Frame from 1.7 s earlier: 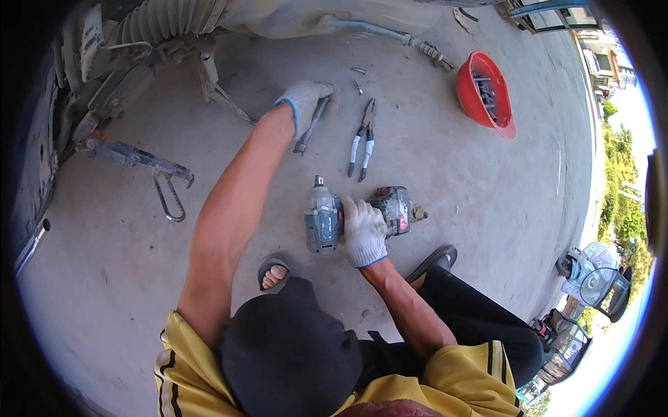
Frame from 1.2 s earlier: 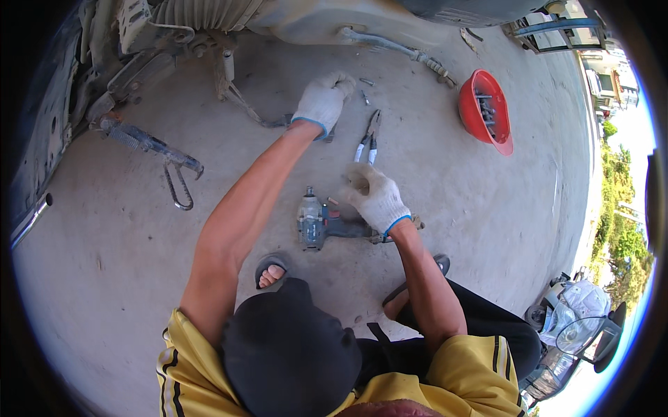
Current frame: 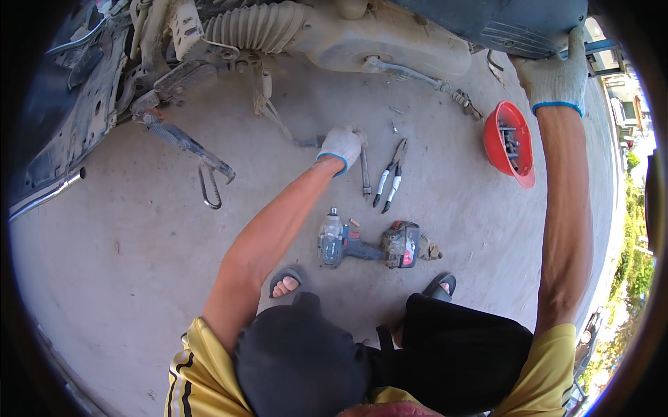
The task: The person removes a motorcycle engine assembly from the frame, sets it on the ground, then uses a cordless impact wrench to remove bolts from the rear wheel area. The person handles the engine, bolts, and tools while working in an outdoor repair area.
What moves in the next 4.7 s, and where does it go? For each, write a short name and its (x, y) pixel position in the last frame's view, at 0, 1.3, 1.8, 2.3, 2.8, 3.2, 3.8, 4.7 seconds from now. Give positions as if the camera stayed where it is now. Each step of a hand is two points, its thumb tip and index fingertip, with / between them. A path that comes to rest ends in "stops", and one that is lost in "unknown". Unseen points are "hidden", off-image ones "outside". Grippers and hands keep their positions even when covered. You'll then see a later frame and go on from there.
long dark socket: (364, 167) (385, 174) (356, 226) stops
black air filter box: (501, 23) (501, 23) (501, 23) (501, 23) (501, 23) (501, 23) (506, 35) outside
left hand: (356, 134)/(354, 137) (355, 124)/(358, 130) (381, 127)/(381, 124) (390, 126)/(386, 126) (382, 157)/(379, 154) (362, 142)/(361, 140) (445, 83)/(508, 71) (462, 34)/(550, 50)
right hand: (564, 14)/outside (383, 187)/(389, 183) (427, 166)/(429, 163) (438, 169)/(441, 165) (440, 146)/(439, 141) (439, 122)/(435, 123) (458, 59)/(457, 48) (489, 80)/(477, 74)

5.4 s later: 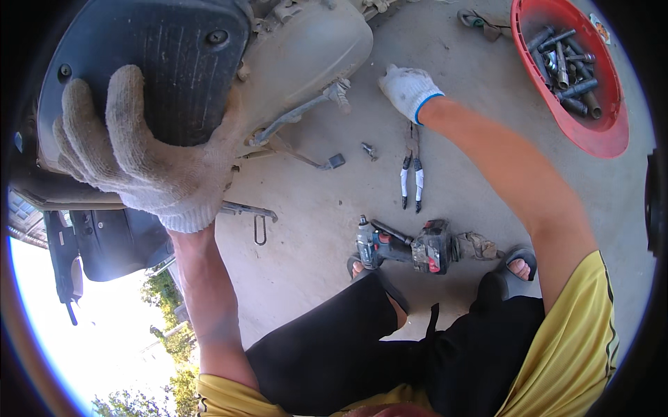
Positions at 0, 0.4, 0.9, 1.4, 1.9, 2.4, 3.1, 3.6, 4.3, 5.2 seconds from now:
small steel bolt: (390, 90) (388, 88) (270, 2) hidden hidden hidden hidden hidden hidden hidden
black air filter box: (146, 73) (143, 72) (145, 70) (138, 77) (139, 82) (142, 86) (141, 86) (143, 86) stops
left hand: (227, 85)/(150, 51) (222, 74)/(142, 46) (217, 83)/(145, 51) (211, 90)/(134, 63) (213, 96)/(135, 65) (215, 103)/(134, 76) (217, 103)/(136, 69) (218, 104)/(140, 72) (230, 107)/(146, 81) (227, 111)/(146, 81)
right hand: (393, 90)/(392, 86) (394, 94)/(400, 100) (278, 13)/(282, 16) (265, 9)/(265, 18) (254, 10)/(267, 21) (255, 6)/(267, 21) (247, 11)/(258, 22) (255, 8)/(268, 20) (258, 20)/(267, 23) (256, 6)/(255, 29)

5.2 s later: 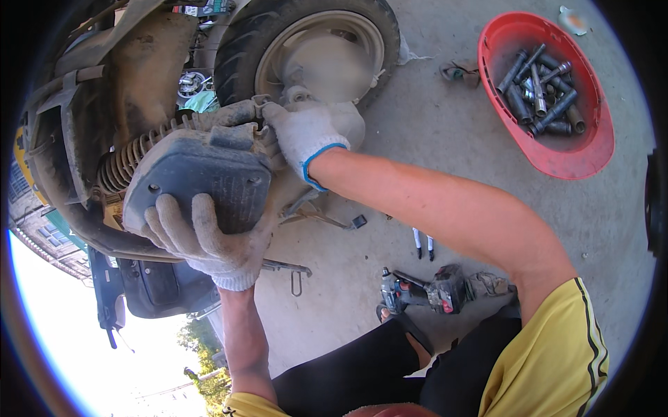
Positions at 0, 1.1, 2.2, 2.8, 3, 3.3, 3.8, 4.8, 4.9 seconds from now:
left hand: (260, 197)/(204, 195) (261, 197)/(207, 195) (265, 198)/(210, 197) (259, 199)/(209, 197) (262, 200)/(210, 197) (266, 197)/(212, 196) (260, 197)/(211, 190) (215, 168)/(210, 171) (213, 165)/(210, 169)
right hand: (268, 109)/(272, 126) (268, 110)/(283, 113) (274, 111)/(286, 115) (272, 116)/(283, 115) (270, 119)/(281, 110) (273, 104)/(283, 108) (280, 110)/(281, 104) (281, 99)/(289, 98) (281, 97)/(288, 97)

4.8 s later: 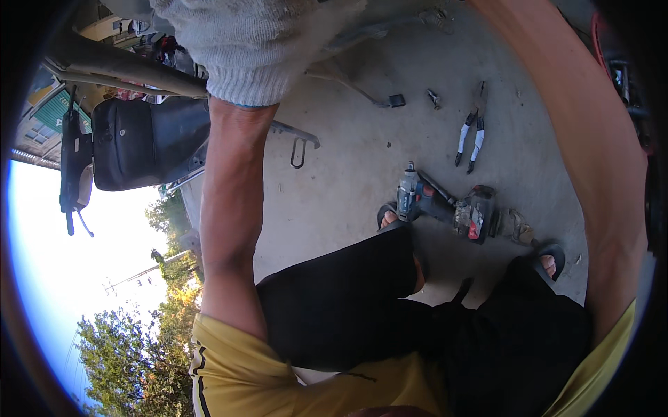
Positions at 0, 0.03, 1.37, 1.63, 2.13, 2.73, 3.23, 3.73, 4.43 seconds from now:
small silver bolt: (434, 99) (434, 99) (434, 99) (434, 99) (434, 99) (434, 99) (411, 99) (378, 74) hidden
black air filter box: hidden hidden outside outside outside outside (220, 15) outside outside
right hand: outside outside outside outside outside (502, 132)/(503, 124) (420, 101)/(417, 95) (388, 113)/(387, 98) outside

